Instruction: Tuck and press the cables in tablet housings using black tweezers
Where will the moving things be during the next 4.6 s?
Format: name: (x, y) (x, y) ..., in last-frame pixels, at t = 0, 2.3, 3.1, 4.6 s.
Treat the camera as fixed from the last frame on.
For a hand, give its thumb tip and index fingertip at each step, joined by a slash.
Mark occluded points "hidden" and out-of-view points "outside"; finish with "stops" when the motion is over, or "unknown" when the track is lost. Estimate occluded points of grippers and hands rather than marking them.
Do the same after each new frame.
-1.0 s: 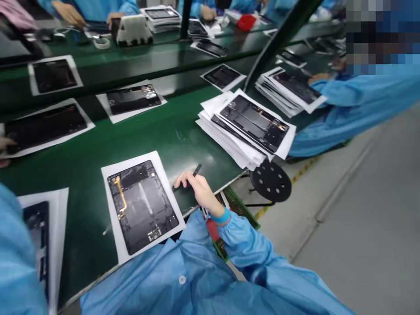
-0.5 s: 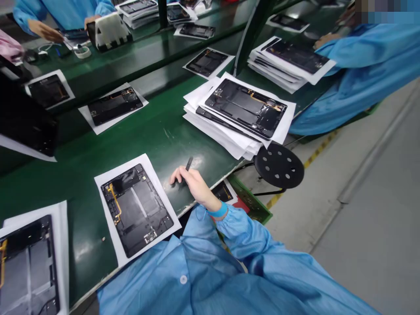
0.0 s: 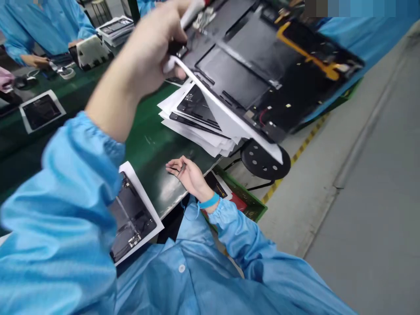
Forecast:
black tweezers: (182, 169) (198, 178) (144, 208) (145, 206)
black tablet housing on white sheet: (262, 66) (185, 147) hidden hidden
right hand: (181, 154)/(182, 169) (202, 165)/(183, 173) (133, 218)/(140, 219) (135, 218)/(143, 218)

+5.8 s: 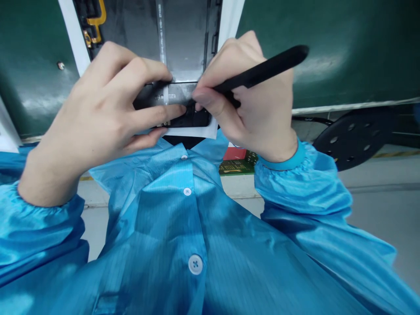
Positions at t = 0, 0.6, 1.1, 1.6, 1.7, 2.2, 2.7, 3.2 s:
black tweezers: (253, 77) (256, 66) (258, 71) (259, 62) (258, 63) (247, 77) (255, 58) (251, 66)
left hand: (165, 135)/(182, 102) (165, 135)/(183, 104) (164, 135)/(183, 106) (162, 133)/(181, 98) (162, 139)/(181, 101) (160, 131)/(179, 103) (158, 134)/(175, 104) (156, 135)/(176, 106)
right hand: (200, 96)/(200, 103) (152, 111)/(166, 91) (193, 91)/(191, 97) (200, 84)/(194, 100) (199, 86)/(193, 101) (196, 100)/(193, 105) (197, 92)/(194, 105) (196, 96)/(197, 99)

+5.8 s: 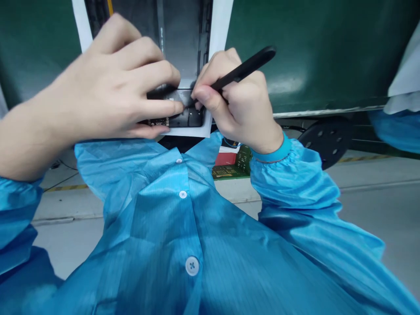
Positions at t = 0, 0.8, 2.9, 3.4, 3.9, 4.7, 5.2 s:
black tweezers: (236, 74) (259, 88) outside outside (331, 21) (275, 77) (266, 68)
left hand: (174, 118)/(166, 102) (180, 135)/(195, 115) unknown
right hand: (196, 91)/(193, 107) (223, 97)/(219, 112) outside/(275, 12) unknown

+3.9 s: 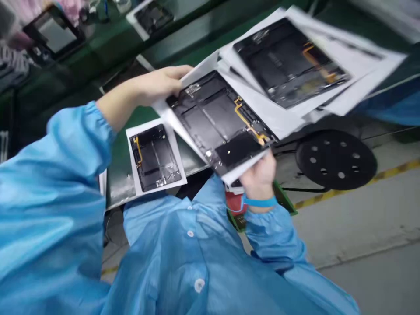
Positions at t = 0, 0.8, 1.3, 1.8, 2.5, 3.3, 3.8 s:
black tweezers: (198, 143) (190, 159) (187, 157) (184, 158) (112, 180) (169, 155) (210, 156)
black tablet housing on white sheet: (155, 158) (155, 158) (155, 158) (150, 161) (60, 196) (73, 181) (87, 166)
left hand: (177, 89)/(203, 77) (151, 174)/(159, 165) (127, 160)/(132, 160) (135, 153)/(137, 157) (60, 175)/(60, 180) unknown
right hand: (263, 134)/(254, 140) (185, 157)/(181, 163) (185, 143)/(185, 152) (176, 147)/(185, 154) (104, 172)/(108, 182) (167, 146)/(165, 162) (213, 145)/(201, 163)

